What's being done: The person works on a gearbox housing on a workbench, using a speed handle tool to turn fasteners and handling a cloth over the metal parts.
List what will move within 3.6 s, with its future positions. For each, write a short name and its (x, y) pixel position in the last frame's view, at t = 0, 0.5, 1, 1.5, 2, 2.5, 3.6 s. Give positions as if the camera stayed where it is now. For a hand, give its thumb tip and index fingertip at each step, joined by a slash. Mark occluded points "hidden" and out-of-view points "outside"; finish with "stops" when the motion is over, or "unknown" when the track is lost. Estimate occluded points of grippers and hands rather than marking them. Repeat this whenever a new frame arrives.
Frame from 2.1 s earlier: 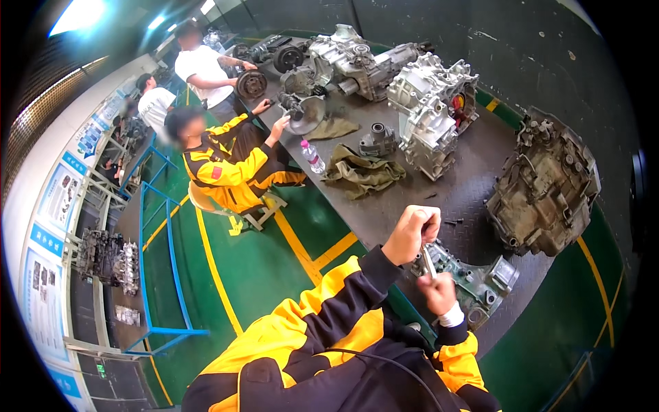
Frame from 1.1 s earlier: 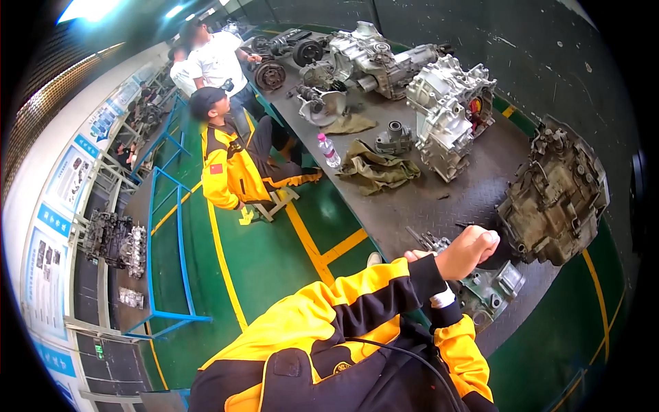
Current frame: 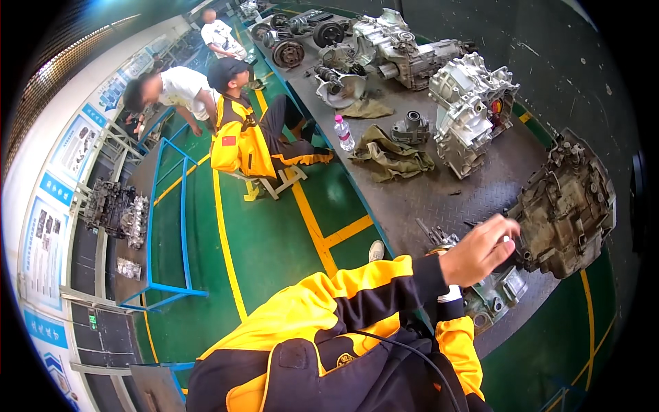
chrome speed handle wrench: hidden (451, 248) (450, 247) (440, 263) (418, 289) (436, 282) (448, 406)
small dark bolt: (468, 224) (468, 224) (468, 224) (468, 224) (467, 228) (456, 225) (438, 279)
left hand: (514, 247)/(511, 230) (463, 408)/outside outside (445, 194)/(445, 194) (461, 233)/(464, 227) (454, 228)/(458, 224) (443, 281)/(441, 273)
right hand: (427, 260)/(431, 262) (422, 252)/(430, 253) (421, 252)/(430, 255) (415, 262)/(428, 264) (411, 264)/(421, 271) (414, 251)/(418, 264) (426, 382)/(433, 388)

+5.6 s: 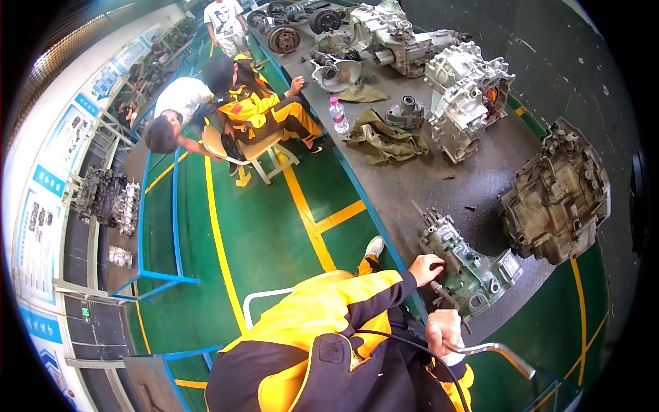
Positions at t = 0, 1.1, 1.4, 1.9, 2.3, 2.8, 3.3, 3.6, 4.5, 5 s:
chrome speed handle wrench: (458, 348) (463, 285) (474, 276) (467, 272) (457, 271) (466, 264) (470, 261) (472, 258) (490, 224) (489, 277)
left hand: (441, 267)/(443, 261) (442, 268)/(442, 261) (442, 270)/(442, 263) (441, 268)/(443, 258) (441, 267)/(442, 259) (440, 268)/(441, 258) (445, 247)/(447, 241) (478, 205)/(498, 224) (531, 245)/(506, 261) (538, 224)/(515, 237)
right hand: (428, 325)/(436, 336) (436, 279)/(445, 291) (451, 274)/(459, 284) (445, 283)/(453, 283) (435, 272)/(442, 281) (474, 266)/(467, 286) (477, 265)/(470, 283) (481, 264)/(470, 282) (480, 216)/(477, 225) (483, 270)/(473, 284)

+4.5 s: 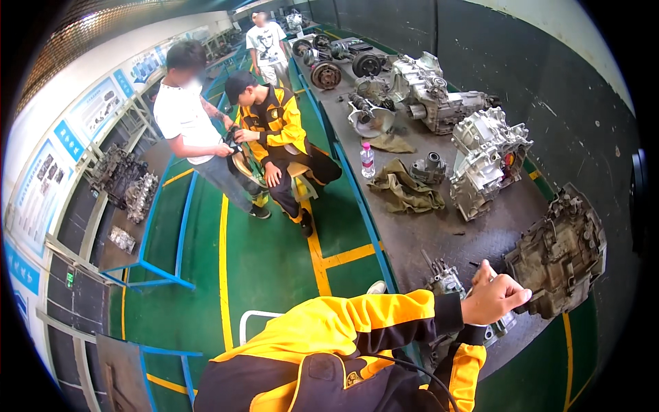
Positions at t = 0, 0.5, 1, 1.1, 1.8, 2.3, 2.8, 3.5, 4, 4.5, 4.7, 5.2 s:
chrome speed handle wrench: (491, 274) (486, 319) (460, 283) (461, 272) (481, 332) (451, 291) (484, 287) (482, 283) (481, 281) (460, 324) (462, 311) (463, 276)
left hand: (526, 290)/(503, 304) (533, 272)/(512, 284) (522, 275)/(504, 288) (521, 279)/(501, 294) (519, 291)/(501, 298) (511, 286)/(495, 296) (508, 310)/(493, 313) (509, 287)/(491, 298) (506, 307)/(490, 310) (510, 274)/(494, 292) (513, 282)/(495, 298) (510, 281)/(498, 297)
right hand: (483, 267)/(479, 275) (480, 316)/(469, 327) (438, 273)/(437, 287) (448, 262)/(447, 280) (471, 324)/(465, 329) (431, 294)/(430, 299) (474, 277)/(465, 283) (436, 308)/(437, 297) (465, 276)/(464, 274) (448, 323)/(451, 315) (437, 318)/(437, 305) (445, 270)/(440, 264)

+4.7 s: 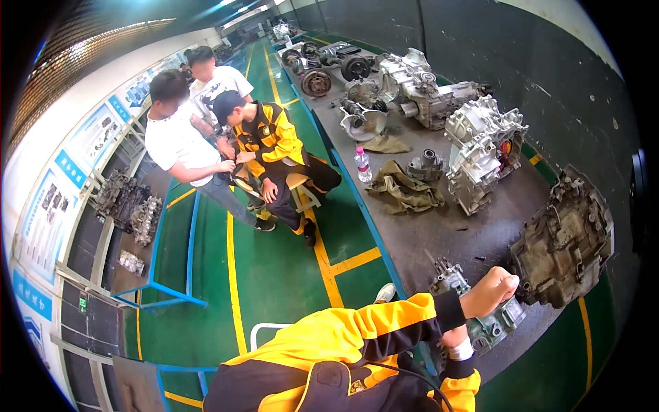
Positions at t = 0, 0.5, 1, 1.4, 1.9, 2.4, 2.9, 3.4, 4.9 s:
chrome speed handle wrench: (466, 312) (466, 276) (474, 277) (473, 275) (467, 270) (486, 271) (470, 322) hidden (480, 313)
left hand: (516, 280)/(499, 297) (513, 279)/(501, 297) outside outside (527, 289)/(532, 264) (512, 279)/(499, 291) (521, 274)/(506, 293) (519, 301)/(542, 279) (521, 260)/(530, 254)
right hand: (442, 320)/(441, 307) (448, 271)/(443, 265) (453, 267)/(447, 266) (452, 267)/(446, 265) (451, 268)/(446, 266) (474, 266)/(470, 268) (450, 323)/(454, 315) (487, 268)/(498, 251) (470, 319)/(472, 302)

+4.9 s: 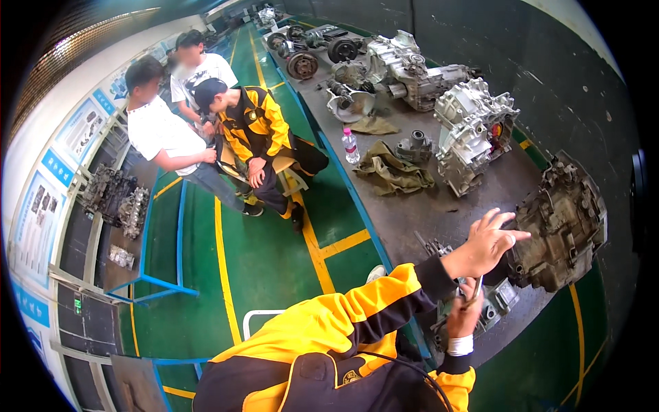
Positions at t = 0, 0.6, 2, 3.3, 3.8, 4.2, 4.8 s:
chrome speed handle wrench: (474, 295) hidden (451, 309) (445, 255) (449, 257) (469, 256) (472, 300)
left hand: (515, 241)/(523, 235) (520, 269)/(526, 265) (519, 245)/(524, 242) (513, 253)/(520, 247) (512, 256)/(520, 245) (517, 258)/(526, 244) (521, 251)/(529, 241)
right hand: (462, 300)/(465, 283) (479, 256)/(486, 243) (445, 301)/(445, 292) (433, 280)/(438, 264) (457, 273)/(467, 259) (459, 270)/(473, 258) (459, 308)/(460, 303)

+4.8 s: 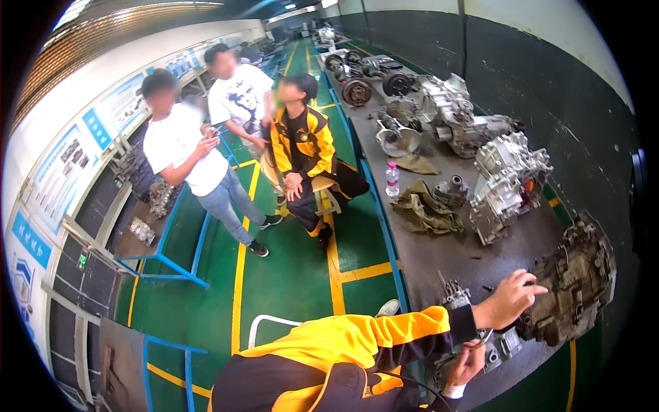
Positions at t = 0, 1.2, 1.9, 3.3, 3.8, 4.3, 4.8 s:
chrome speed handle wrench: (481, 339) hidden (513, 308) (461, 313) (461, 308) (457, 302) (476, 297)
left hand: (533, 297)/(541, 289) (524, 284)/(531, 279) (523, 315)/(512, 304) (507, 307)/(487, 307) (500, 304)/(483, 301) (489, 296)/(474, 298) (493, 310)/(483, 312)
right hand: (466, 346)/(468, 342) (455, 307)/(456, 296) (466, 350)/(470, 341) (445, 298)/(447, 299) (444, 295)/(447, 300) (439, 298)/(442, 303) (452, 305)/(449, 299)

